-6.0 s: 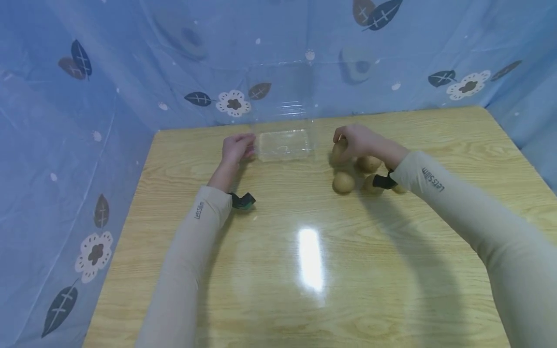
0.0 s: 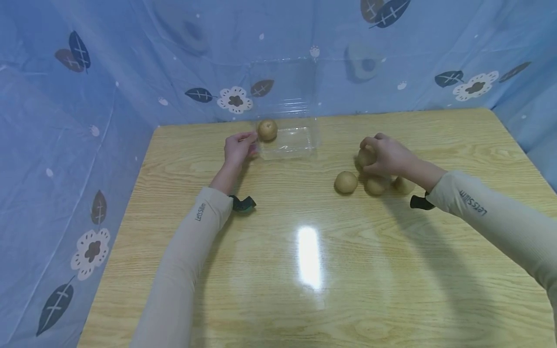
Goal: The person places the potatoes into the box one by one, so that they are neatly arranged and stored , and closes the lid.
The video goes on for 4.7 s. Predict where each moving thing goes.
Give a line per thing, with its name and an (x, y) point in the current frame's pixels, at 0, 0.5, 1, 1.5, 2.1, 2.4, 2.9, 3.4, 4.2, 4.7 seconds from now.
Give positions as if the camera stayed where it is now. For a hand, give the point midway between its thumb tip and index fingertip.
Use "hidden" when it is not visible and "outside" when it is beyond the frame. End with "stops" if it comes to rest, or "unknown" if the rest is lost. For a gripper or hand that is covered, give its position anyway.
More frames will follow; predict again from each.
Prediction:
large brown potato: (367, 158) (353, 141) (319, 127) (302, 127) (289, 129) stops
right hand: (367, 160) (350, 144) (315, 131) (299, 129) (286, 131) (284, 130) (282, 129) (287, 123) (335, 138) (374, 143)

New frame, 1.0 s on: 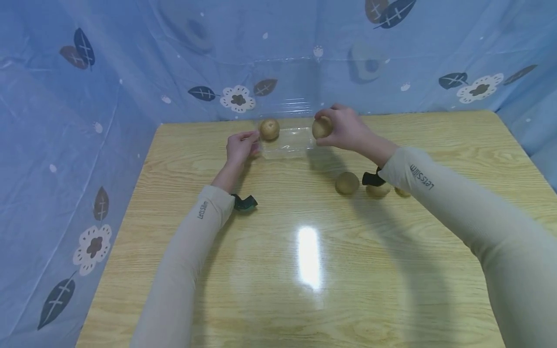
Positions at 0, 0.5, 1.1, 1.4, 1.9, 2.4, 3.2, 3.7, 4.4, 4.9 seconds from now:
large brown potato: (322, 128) (305, 127) (292, 129) stops
right hand: (318, 131) (301, 129) (289, 131) (287, 130) (284, 129) (289, 123) (338, 138) (377, 144) (397, 160) (396, 161)

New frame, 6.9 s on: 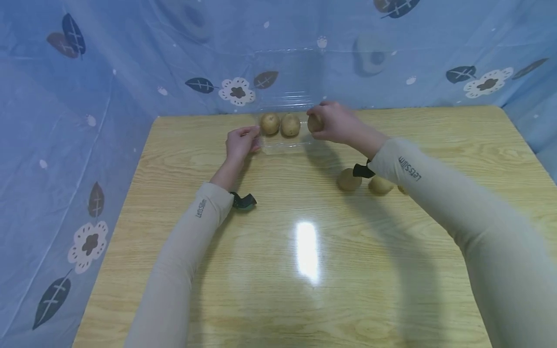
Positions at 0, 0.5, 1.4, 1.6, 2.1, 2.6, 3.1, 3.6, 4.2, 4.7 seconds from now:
dark oval potato: (315, 123) (305, 120) stops
right hand: (314, 124) (306, 120) (307, 122) (306, 122) (305, 120) (310, 113) (334, 117) (336, 147) (345, 180) (346, 181)

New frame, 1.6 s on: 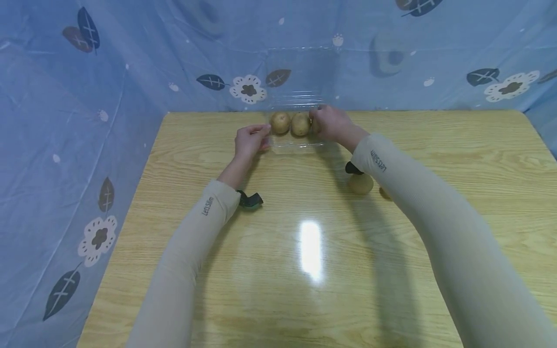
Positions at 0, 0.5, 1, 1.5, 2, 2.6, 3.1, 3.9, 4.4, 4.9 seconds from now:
round tan potato: (360, 184) (360, 184) (360, 184) (360, 184) (360, 184) (361, 182) (359, 181) (317, 147) (290, 130) (279, 130)
right hand: (318, 122) (317, 120) (323, 113) (348, 118) (350, 149) (358, 183) (358, 184) (315, 149) (286, 132) (278, 129)

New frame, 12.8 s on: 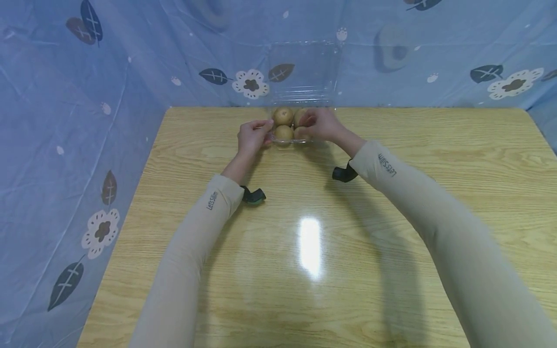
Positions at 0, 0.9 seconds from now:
right hand: (301, 127) (322, 161)

